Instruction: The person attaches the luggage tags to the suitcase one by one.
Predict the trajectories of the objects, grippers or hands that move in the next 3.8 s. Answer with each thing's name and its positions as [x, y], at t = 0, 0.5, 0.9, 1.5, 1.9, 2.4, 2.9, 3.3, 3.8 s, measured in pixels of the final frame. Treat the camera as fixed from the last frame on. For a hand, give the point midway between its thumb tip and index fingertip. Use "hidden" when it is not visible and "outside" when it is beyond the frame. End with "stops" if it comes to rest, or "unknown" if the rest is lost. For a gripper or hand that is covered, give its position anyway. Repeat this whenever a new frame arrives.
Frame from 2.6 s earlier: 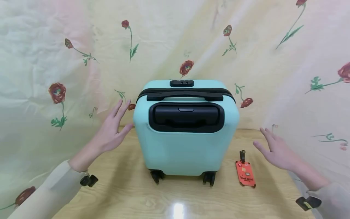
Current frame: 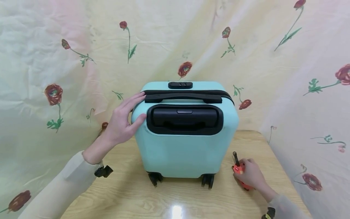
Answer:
orange luggage tag with black strap: [242, 175] [247, 165] [254, 146] [261, 127] [267, 113] [251, 109] [223, 121] [219, 123] [213, 122]
left hand: [151, 105] [152, 105] [152, 105] [151, 105] [151, 105] [152, 105] [151, 104] [152, 105] [160, 89]
right hand: [243, 168] [248, 159] [254, 139] [261, 119] [268, 104] [248, 99] [218, 113] [215, 116] [210, 115]

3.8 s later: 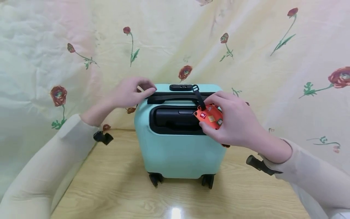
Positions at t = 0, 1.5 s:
orange luggage tag with black strap: [213, 120] [204, 126]
left hand: [162, 90] [192, 94]
right hand: [209, 115] [200, 108]

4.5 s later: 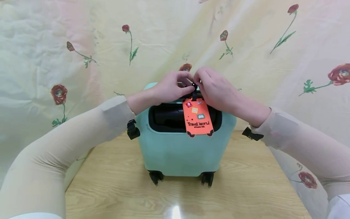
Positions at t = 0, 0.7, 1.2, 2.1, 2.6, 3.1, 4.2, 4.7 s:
orange luggage tag with black strap: [197, 117] [194, 117] [194, 117] [190, 116] [191, 116] stops
left hand: [202, 87] [203, 89] [203, 87] [199, 92] [201, 89] [200, 91] stops
right hand: [204, 82] [203, 82] [201, 85] [204, 83] [202, 83] [201, 82] [204, 80] [200, 88]

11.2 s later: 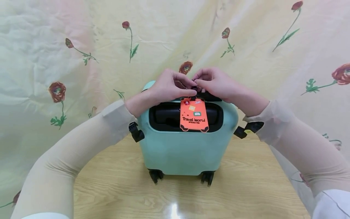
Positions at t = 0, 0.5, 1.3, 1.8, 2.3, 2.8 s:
right hand: [198, 82] [201, 75] [200, 78] [201, 75] stops

